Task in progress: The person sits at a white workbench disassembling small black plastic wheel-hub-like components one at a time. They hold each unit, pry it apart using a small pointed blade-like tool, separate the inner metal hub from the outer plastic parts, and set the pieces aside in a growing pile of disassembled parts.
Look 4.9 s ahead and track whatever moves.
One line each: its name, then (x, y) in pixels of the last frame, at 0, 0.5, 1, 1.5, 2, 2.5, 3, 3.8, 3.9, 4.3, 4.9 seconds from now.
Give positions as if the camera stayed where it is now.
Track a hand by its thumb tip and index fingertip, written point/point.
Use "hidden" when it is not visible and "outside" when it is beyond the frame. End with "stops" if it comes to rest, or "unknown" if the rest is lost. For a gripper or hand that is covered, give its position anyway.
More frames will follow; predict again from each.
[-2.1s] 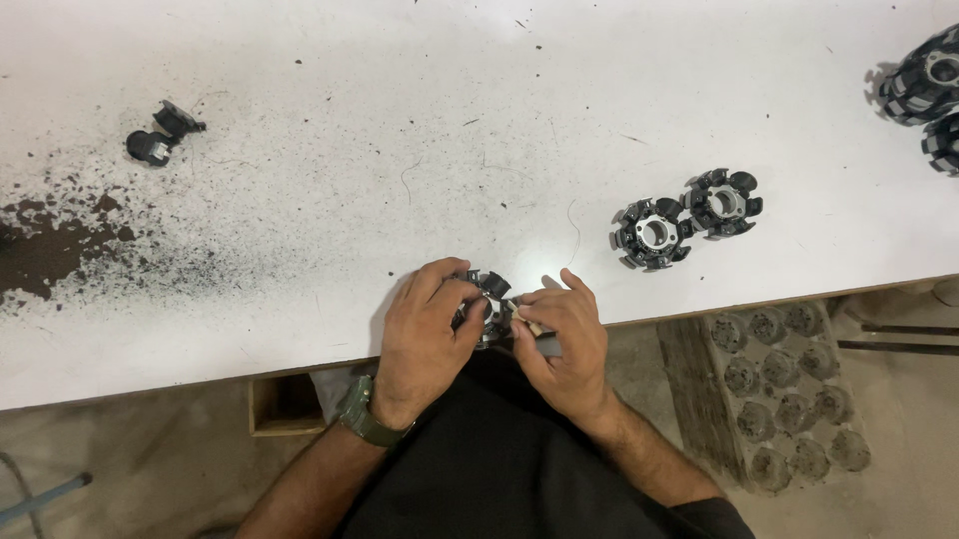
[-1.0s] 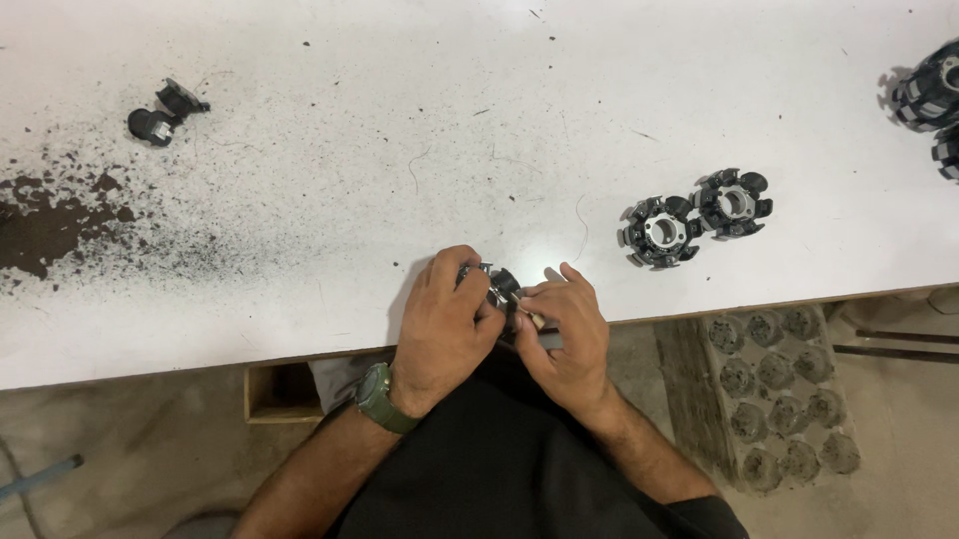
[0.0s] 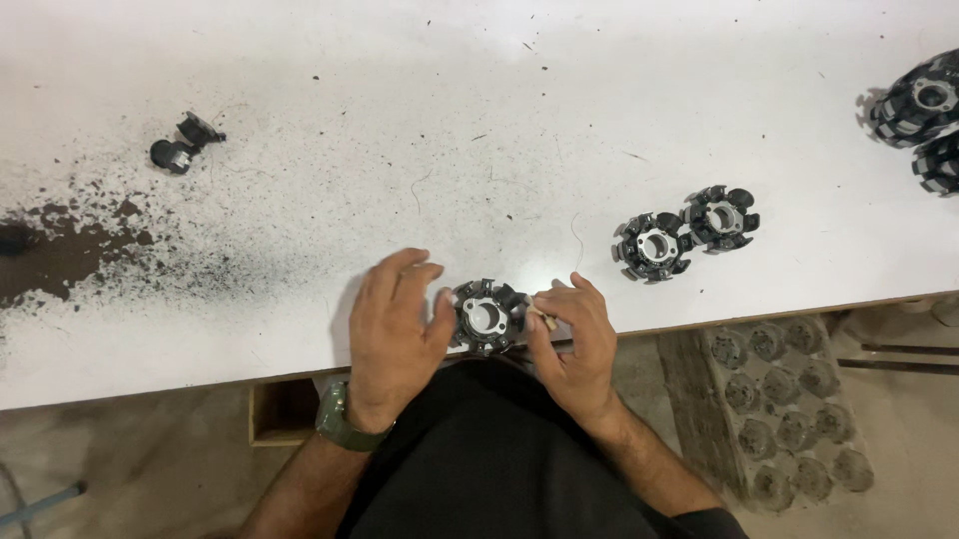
small blade tool with cream grip: (542, 316) (530, 312) (521, 329) (517, 332) (521, 317) (639, 242) (779, 254) (757, 301) (758, 303) (765, 293) (755, 228)
black spoked wheel with metal hub: (485, 316) (499, 315) (506, 317) (497, 318) (497, 319) (583, 252) (671, 229) (911, 168) (937, 148) outside hidden
black spoked wheel with metal hub: (653, 247) (653, 247) (653, 247) (653, 247) (653, 247) (653, 247) (653, 247) (873, 200) (884, 183) outside hidden
black spoked wheel with metal hub: (722, 219) (722, 219) (722, 219) (722, 219) (722, 219) (722, 219) (722, 219) (722, 219) (910, 185) outside hidden
left hand: (453, 297)/(443, 277) (477, 308)/(473, 297) (479, 303)/(477, 293) (476, 313)/(476, 300) (471, 315)/(470, 305) (261, 220)/(222, 183) (602, 319)/(611, 244) (739, 259)/(785, 185) (767, 245)/(817, 173) (822, 224)/(859, 157) (356, 395)/(348, 359)
right hand: (529, 314)/(536, 304) (515, 310)/(524, 296) (509, 327)/(515, 315) (503, 329)/(510, 320) (517, 317)/(518, 305) (626, 242)/(636, 233) (772, 273)/(787, 265) (748, 315)/(755, 309) (747, 318)/(753, 311) (754, 311)/(759, 305) (736, 243)/(755, 235)

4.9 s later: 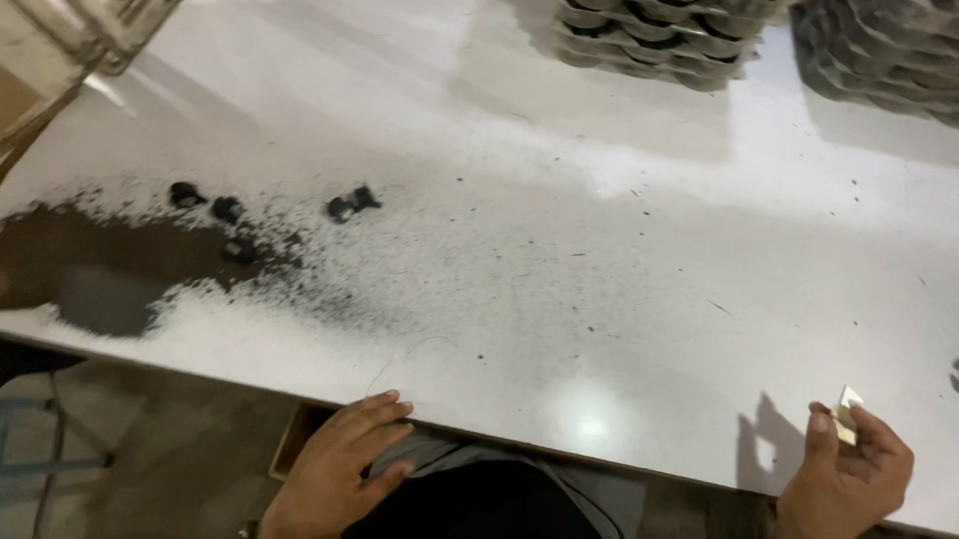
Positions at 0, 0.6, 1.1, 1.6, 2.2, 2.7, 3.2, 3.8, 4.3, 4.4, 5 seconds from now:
small blade tool with cream grip: (847, 415) (375, 343) (547, 372) (589, 378) (629, 376) (562, 381) (573, 386) (582, 392) (598, 401) stops
small black plastic bobbin: (240, 250) (249, 270) hidden hidden (504, 342) (535, 404) (547, 402) (571, 413) stops
small black plastic bobbin: (364, 198) (364, 198) (364, 198) (532, 275) (573, 306) stops
small black plastic bobbin: (186, 195) (186, 195) (257, 207) (385, 250) (545, 303) stops
left hand: (410, 456)/(413, 420) (267, 262)/(242, 242) (289, 174)/(283, 150) (536, 306)/(542, 291) (515, 358)/(494, 329) (537, 407)/(539, 389) (523, 421)/(547, 383) (559, 424)/(567, 404) (559, 444)/(568, 427) (551, 441)/(559, 425) (563, 435)/(558, 413)
right hand: (823, 424)/(845, 422) (399, 418)/(386, 342) (555, 439)/(544, 376) (597, 427)/(592, 381) (628, 406)/(626, 396) (554, 441)/(565, 394) (551, 434)/(569, 398) (567, 437)/(582, 404) (575, 442)/(596, 414) (570, 437)/(595, 413) (568, 430)/(593, 406)

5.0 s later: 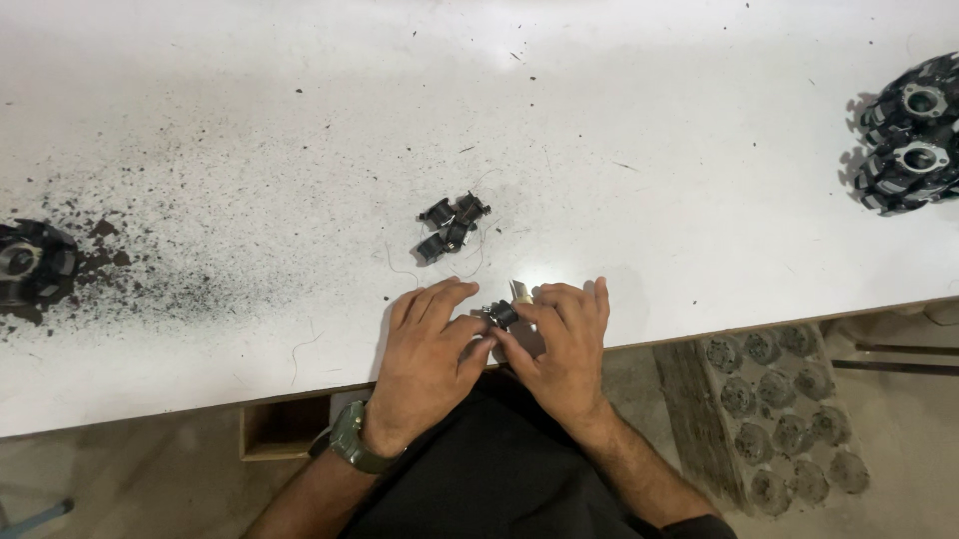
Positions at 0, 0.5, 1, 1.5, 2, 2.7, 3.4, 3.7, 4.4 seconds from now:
small blade tool with cream grip: (520, 292) (521, 349) (520, 353) (522, 356) (514, 343) (518, 285) (515, 297) (526, 292) (523, 364)
left hand: (492, 344)/(481, 324) (486, 336)/(480, 321) (490, 341)/(488, 331) (485, 329)/(480, 323) (484, 333)/(484, 324) (481, 328)/(478, 308) (489, 330)/(485, 319) (480, 335)/(472, 331) (486, 344)/(478, 340)
right hand: (499, 334)/(516, 305) (511, 349)/(523, 340) (508, 347)/(514, 339) (511, 349)/(518, 343) (509, 345)/(510, 338) (495, 335)/(507, 300) (498, 346)/(507, 316) (503, 349)/(516, 314) (509, 357)/(513, 350)

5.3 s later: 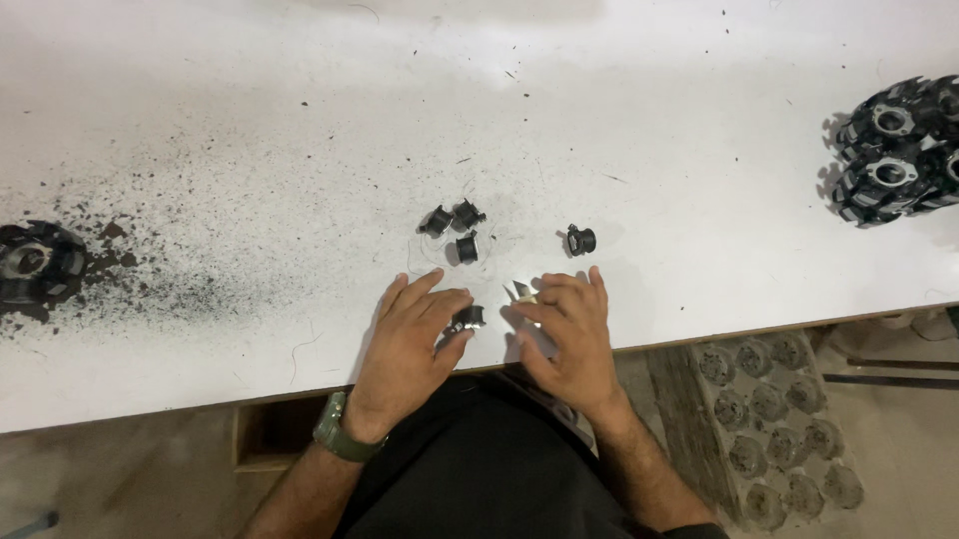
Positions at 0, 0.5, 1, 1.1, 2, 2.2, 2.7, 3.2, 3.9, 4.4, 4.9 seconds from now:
small blade tool with cream grip: (524, 292) (513, 302) (509, 359) (510, 360) (503, 356) (495, 348) (489, 345) (505, 297) (507, 313) (510, 314) (513, 368)
small black plastic bobbin: (468, 317) (485, 324) (485, 326) (485, 326) (484, 326) (483, 325) (483, 324) (485, 323) (489, 335) stops
left hand: (467, 334)/(467, 297) (477, 349)/(477, 335) (471, 349)/(469, 338) (471, 349)/(470, 339) (472, 343)/(471, 337) (471, 345)/(470, 337) (463, 348)/(464, 338) (463, 337)/(460, 319) (475, 355)/(473, 345) (466, 340)/(464, 329) (481, 352)/(472, 351)
right hand: (523, 335)/(517, 311) (490, 350)/(499, 317) (500, 361)/(506, 344) (499, 360)/(502, 346) (499, 363)/(501, 354) (496, 360)/(498, 356) (495, 357)/(492, 350) (487, 345)/(496, 312) (489, 355)/(501, 329) (493, 356)/(502, 328) (503, 365)/(507, 354)

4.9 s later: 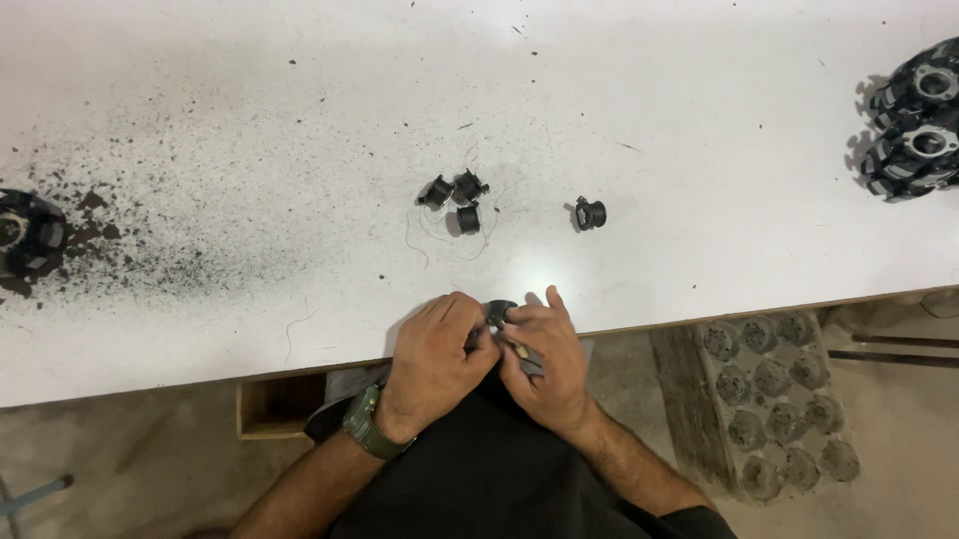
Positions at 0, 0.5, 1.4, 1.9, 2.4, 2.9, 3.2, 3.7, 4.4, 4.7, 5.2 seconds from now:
small blade tool with cream grip: (515, 346) (517, 349) (544, 271) (511, 283) (523, 312) (508, 343) (508, 343) (507, 351) (512, 324) (510, 269) (508, 283)
small black plastic bobbin: (499, 314) (501, 314) (592, 223) stops
small black plastic bobbin: (468, 219) (468, 219) (471, 303) (487, 307) (484, 306) (485, 306) (487, 306) (484, 304) (482, 299) (487, 297) (487, 308)
left hand: (483, 329)/(473, 328) (485, 331)/(478, 327) (473, 319)/(471, 285) (476, 325)/(480, 289) (477, 328)/(468, 313) (476, 330)/(475, 320) (477, 325)/(473, 314) (471, 323)/(471, 312) (459, 320)/(455, 298) (474, 309)/(469, 287) (473, 326)/(472, 318)
right hand: (505, 342)/(510, 331) (506, 339)/(507, 330) (551, 300)/(539, 286) (489, 328)/(500, 295) (513, 331)/(513, 319) (498, 338)/(500, 326) (499, 337)/(502, 327) (496, 339)/(497, 335) (510, 333)/(497, 330) (494, 327)/(503, 285) (489, 328)/(498, 298)

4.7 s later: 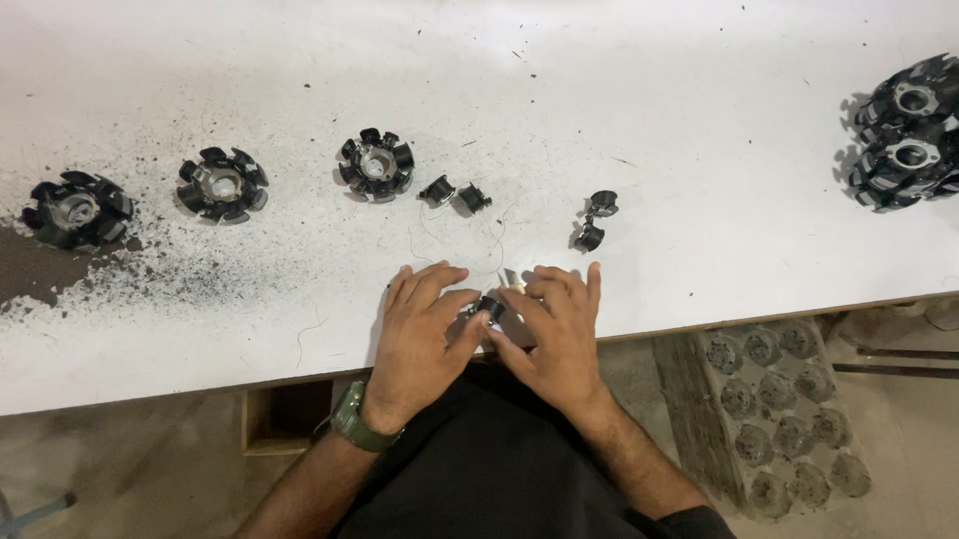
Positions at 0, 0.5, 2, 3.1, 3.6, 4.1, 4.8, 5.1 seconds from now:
small blade tool with cream grip: (512, 280) (510, 294) (516, 358) (544, 294) (533, 289) (514, 283) (520, 288) (527, 289)
small black plastic bobbin: (490, 307) (490, 318) (497, 320) (610, 263) stops
small black plastic bobbin: (472, 199) (472, 199) (472, 199) (487, 243) (422, 276) (502, 316) stops
left hand: (477, 318)/(473, 297) (477, 335)/(476, 326) (477, 333)/(471, 329) (485, 261)/(486, 230) (432, 305)/(451, 262) (484, 340)/(502, 292) (480, 337)/(481, 319) (456, 352)/(452, 342)
right hand: (498, 337)/(506, 295) (492, 337)/(501, 308) (505, 349)/(504, 337) (542, 316)/(531, 309) (539, 317)/(527, 304) (496, 335)/(507, 300) (501, 335)/(514, 305) (501, 328)/(522, 304)

